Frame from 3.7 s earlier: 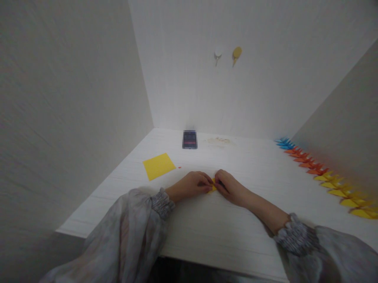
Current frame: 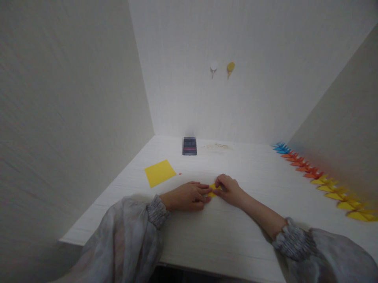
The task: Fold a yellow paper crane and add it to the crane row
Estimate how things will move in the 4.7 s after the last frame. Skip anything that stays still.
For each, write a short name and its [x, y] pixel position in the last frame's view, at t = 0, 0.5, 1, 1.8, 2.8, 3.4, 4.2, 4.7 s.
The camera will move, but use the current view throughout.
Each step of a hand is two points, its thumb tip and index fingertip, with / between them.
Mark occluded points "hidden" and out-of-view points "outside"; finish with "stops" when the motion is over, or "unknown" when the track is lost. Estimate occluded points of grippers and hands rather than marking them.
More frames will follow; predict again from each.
partly folded yellow paper crane: [213, 190] [214, 188] [210, 195] [209, 197] stops
left hand: [206, 204]/[215, 206] [206, 203]/[215, 203] [209, 193]/[209, 188] [205, 193]/[207, 191] [204, 195]/[208, 196] [205, 201]/[207, 200] [208, 204]/[208, 204] [209, 198]/[209, 194]
right hand: [214, 190]/[216, 188] [217, 191]/[219, 185] [213, 193]/[213, 186] [213, 194]/[212, 192] [217, 197]/[210, 198] [223, 198]/[210, 198] [219, 203]/[213, 205] [212, 193]/[211, 197]

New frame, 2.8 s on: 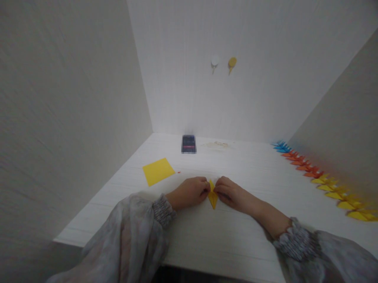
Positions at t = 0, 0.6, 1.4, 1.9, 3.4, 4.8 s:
partly folded yellow paper crane: [213, 195] [214, 196] [215, 197] [213, 197] [211, 187] [213, 194]
left hand: [207, 193]/[210, 194] [208, 199]/[210, 198] [211, 201]/[211, 202] [213, 196]/[212, 192] [214, 182]/[211, 179] [207, 191]/[216, 187]
right hand: [220, 195]/[213, 196] [226, 196]/[213, 195] [223, 201]/[216, 203] [215, 191]/[213, 195] [217, 187]/[217, 187] [223, 200]/[216, 201]

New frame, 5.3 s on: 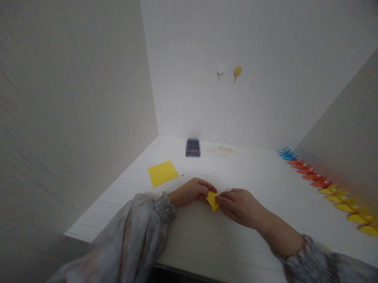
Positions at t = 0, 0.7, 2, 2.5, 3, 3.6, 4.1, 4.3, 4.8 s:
partly folded yellow paper crane: [213, 200] [216, 190] [214, 195] [214, 196] [215, 195] [221, 191] stops
left hand: [209, 196]/[218, 192] [217, 195]/[217, 190] [211, 196]/[215, 187] [212, 197]/[216, 189] [215, 196]/[217, 189] [217, 184]/[222, 188] [219, 191]/[221, 193] [219, 191]/[222, 193] [219, 195]/[224, 192]

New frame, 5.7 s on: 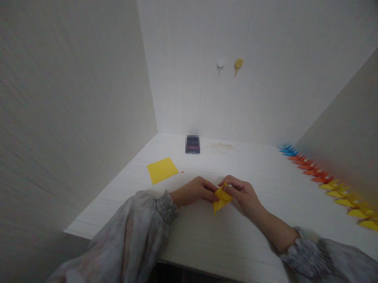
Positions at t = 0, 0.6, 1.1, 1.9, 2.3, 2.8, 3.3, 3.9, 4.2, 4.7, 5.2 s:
partly folded yellow paper crane: [223, 197] [223, 197] [221, 196] [221, 197] [221, 195] [220, 196] [220, 195] [220, 195] [214, 183] [211, 179] [212, 177]
left hand: [219, 201]/[224, 198] [220, 203]/[225, 199] [218, 197]/[222, 195] [221, 191]/[223, 195] [221, 191]/[222, 195] [221, 191]/[222, 194] [220, 193]/[221, 195] [218, 194]/[221, 192] [214, 181]/[211, 180] [213, 176]/[210, 176] [216, 176]/[214, 176]
right hand: [223, 186]/[220, 188] [226, 183]/[222, 187] [222, 184]/[221, 185] [223, 183]/[218, 187] [229, 177]/[223, 181] [223, 183]/[221, 189] [228, 177]/[223, 183] [224, 181]/[221, 185] [218, 185]/[216, 183] [213, 194]/[212, 172] [209, 197]/[211, 174]

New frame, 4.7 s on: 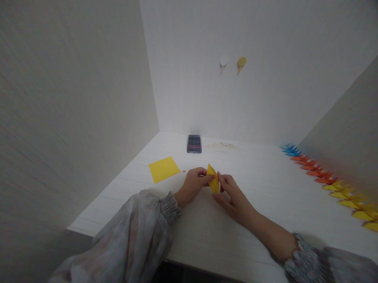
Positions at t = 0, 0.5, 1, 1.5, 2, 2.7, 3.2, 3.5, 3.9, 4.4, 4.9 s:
partly folded yellow paper crane: [213, 179] [214, 177] [217, 183] [217, 187] [221, 193] [217, 189] [218, 187] [220, 191] [221, 195] stops
left hand: [215, 176]/[212, 176] [218, 176]/[216, 176] [220, 180]/[220, 179] [222, 187]/[222, 185] [224, 193]/[224, 192] [218, 189]/[218, 187] [218, 188]/[221, 189] [220, 191]/[220, 190] [225, 195]/[224, 194] [223, 196]/[223, 194] [221, 197]/[223, 194]
right hand: [215, 194]/[214, 172] [211, 197]/[213, 174] [224, 180]/[221, 179] [222, 182]/[221, 182] [223, 184]/[220, 186] [224, 185]/[218, 184] [228, 180]/[222, 181] [232, 176]/[226, 176] [225, 183]/[220, 185] stops

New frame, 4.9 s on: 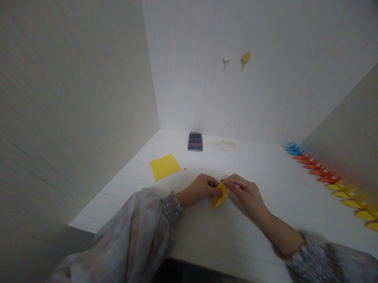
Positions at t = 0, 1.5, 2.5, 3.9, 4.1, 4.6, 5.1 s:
partly folded yellow paper crane: [220, 194] [225, 197] [221, 195] [216, 176] [215, 173] [216, 178] [212, 181]
left hand: [223, 195]/[224, 192] [226, 201]/[229, 199] [221, 196]/[222, 195] [219, 173]/[218, 173] [217, 171]/[216, 171] [218, 169]/[216, 171] [208, 163]/[210, 172]
right hand: [226, 182]/[222, 186] [234, 181]/[233, 183] [225, 180]/[225, 185] [217, 185]/[219, 194] [217, 185]/[218, 192] [219, 191]/[225, 194] [219, 193]/[224, 196]

